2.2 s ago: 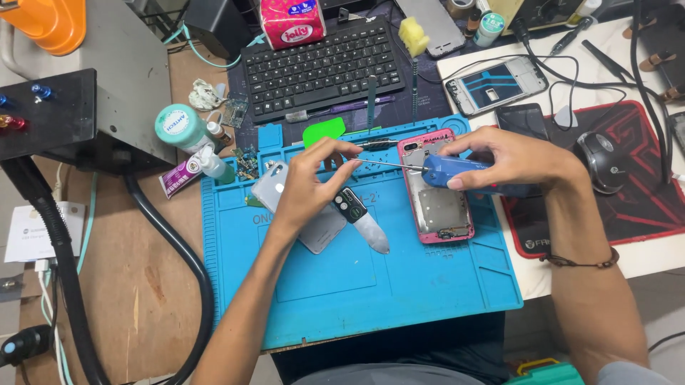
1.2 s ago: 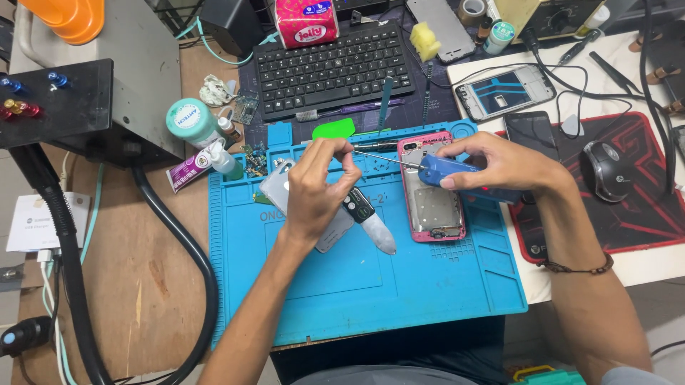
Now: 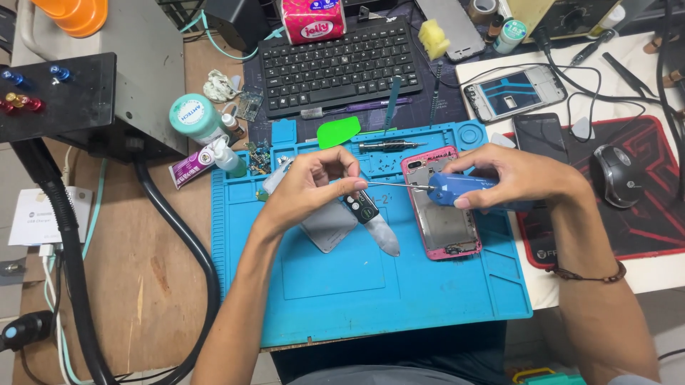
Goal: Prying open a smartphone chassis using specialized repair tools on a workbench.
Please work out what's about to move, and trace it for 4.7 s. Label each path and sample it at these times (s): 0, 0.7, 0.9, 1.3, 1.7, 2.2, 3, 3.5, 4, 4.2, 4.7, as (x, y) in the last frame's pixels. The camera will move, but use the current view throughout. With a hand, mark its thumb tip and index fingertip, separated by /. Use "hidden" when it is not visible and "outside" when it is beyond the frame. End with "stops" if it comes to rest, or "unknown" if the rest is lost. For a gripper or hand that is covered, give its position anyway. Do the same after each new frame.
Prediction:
blue electric rotary tool with metal rod: (467, 191) (471, 172) (463, 182) (480, 177) (458, 157) (428, 188) (400, 188) stops
pink smartphone chassis: (441, 206) (441, 206) (440, 196) (384, 146) (384, 139) (367, 203) (330, 172) stops
left hand: (366, 182)/(354, 183) (393, 165)/(390, 167) (406, 172)/(414, 162) (358, 153)/(341, 119) (357, 153)/(373, 149) (382, 189)/(402, 186) (355, 151)/(358, 135) stops
right hand: (456, 206)/(452, 199) (462, 183)/(442, 170) (456, 191)/(430, 176) (487, 191)/(450, 182) (451, 160)/(425, 151) (425, 203)/(401, 182) (380, 202)/(384, 169) stops

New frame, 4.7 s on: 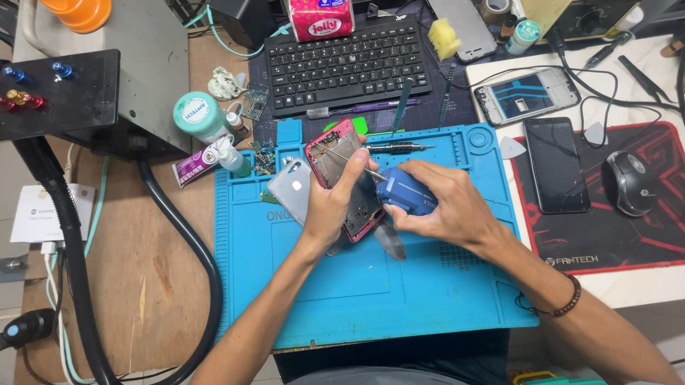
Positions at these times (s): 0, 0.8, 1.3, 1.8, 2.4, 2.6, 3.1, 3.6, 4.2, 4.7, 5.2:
left hand: (365, 154)/(367, 136) (367, 152)/(372, 138) (365, 152)/(374, 139) (369, 153)/(374, 144) (370, 153)/(378, 152) (366, 153)/(373, 151) (371, 160)/(376, 149) (366, 154)/(368, 149) (371, 155)/(367, 153) (364, 151)/(361, 149) (359, 150)/(354, 143)

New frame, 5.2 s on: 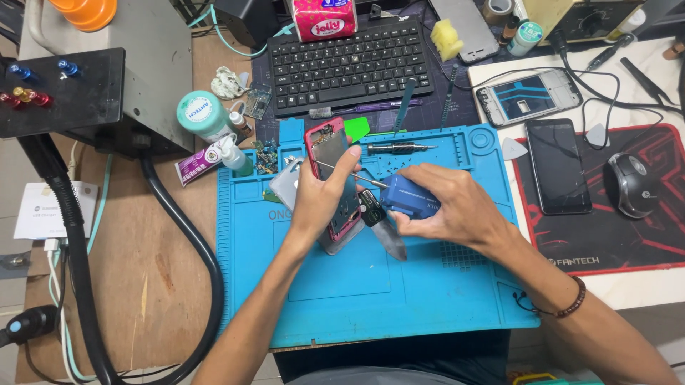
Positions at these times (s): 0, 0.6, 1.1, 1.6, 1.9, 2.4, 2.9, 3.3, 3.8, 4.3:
pink smartphone chassis: (334, 182) (343, 189) (342, 189) (340, 187) (345, 189) (341, 187) (344, 187) (337, 185) (339, 185) (376, 206)
left hand: (360, 149)/(355, 141) (384, 169)/(378, 148) (387, 169)/(371, 150) (387, 170)/(371, 150) (384, 174)/(374, 154) (379, 170)/(372, 151) (379, 172)/(372, 152) (280, 129)/(376, 146) (280, 131)/(375, 144) (336, 140)/(377, 160)
right hand: (392, 215)/(394, 180) (395, 213)/(397, 178) (398, 215)/(401, 180) (398, 217)/(402, 181) (397, 214)/(401, 178) (398, 215)/(400, 179) (397, 213)/(400, 176) (398, 218)/(400, 182) (399, 219)/(400, 185) (410, 194)/(382, 190)

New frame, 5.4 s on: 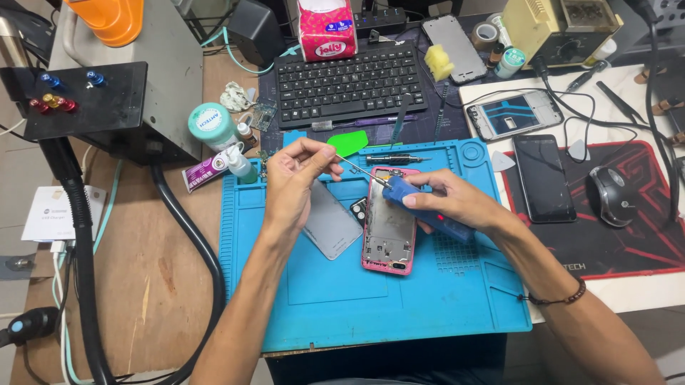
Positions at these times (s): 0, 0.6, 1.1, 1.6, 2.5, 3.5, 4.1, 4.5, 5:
blue electric rotary tool with metal rod: (420, 203) (447, 196) (460, 181) (439, 187) (427, 185) (413, 195) (414, 194) (426, 188) (426, 192)
pink smartphone chassis: (392, 221) (392, 221) (422, 201) (399, 191) (348, 152) (335, 152) (340, 161) (354, 170) (352, 168)
left hand: (334, 149)/(334, 150) (250, 116)/(253, 120) (391, 171)/(401, 171) (385, 174)/(410, 167) (373, 160)/(343, 122) (367, 158)/(327, 125) (362, 158)/(343, 134) (370, 172)/(362, 144) (365, 167)/(360, 141)
right hand: (403, 203)/(392, 206) (429, 199)/(408, 184) (458, 180)/(422, 168) (427, 195)/(412, 179) (406, 202)/(410, 168) (391, 210)/(395, 181) (394, 210)/(398, 179) (404, 205)/(410, 172) (406, 210)/(411, 177)

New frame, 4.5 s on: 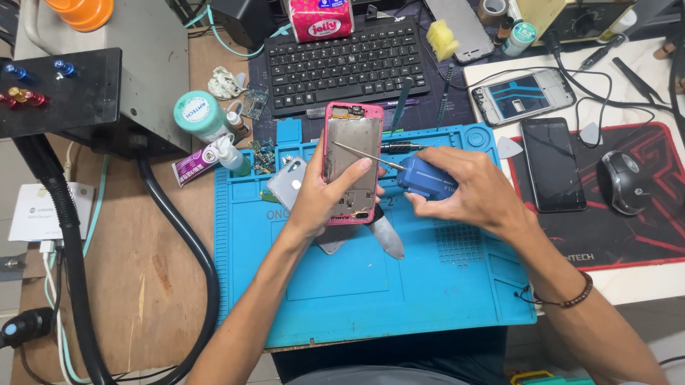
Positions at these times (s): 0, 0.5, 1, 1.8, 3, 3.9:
pink smartphone chassis: (352, 164) (350, 162) (354, 164) (350, 162) (339, 149) (335, 148)
left hand: (369, 164)/(360, 133) (364, 159)/(358, 130) (366, 158)/(363, 133) (363, 156)/(359, 133) (367, 155)/(340, 112) (366, 154)/(334, 109)
right hand: (406, 197)/(412, 162) (408, 203)/(413, 167) (405, 203)/(409, 168) (406, 211)/(410, 175) (399, 206)/(402, 169) (401, 208)/(403, 174)

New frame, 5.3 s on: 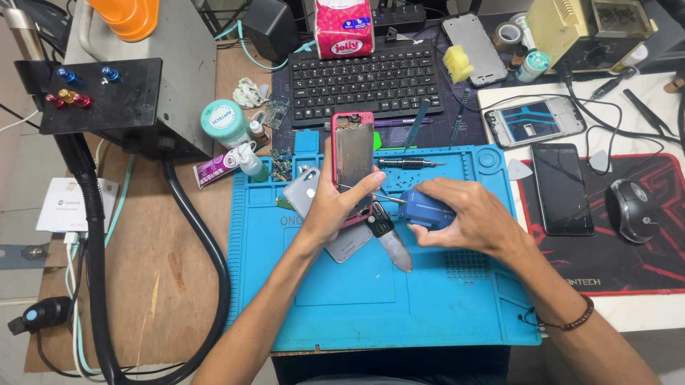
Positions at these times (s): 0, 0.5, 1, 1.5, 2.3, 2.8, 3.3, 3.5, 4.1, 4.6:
pink smartphone chassis: (354, 168) (354, 166) (359, 171) (362, 174) (367, 177) (364, 177) stops
left hand: (381, 175)/(354, 132) (382, 176)/(354, 131) (385, 178)/(366, 140) (387, 181)/(371, 147) (389, 183)/(374, 147) (387, 186)/(372, 146) (384, 179)/(369, 141) (368, 168)/(369, 145) (309, 147)/(376, 150) (308, 145)/(374, 149)

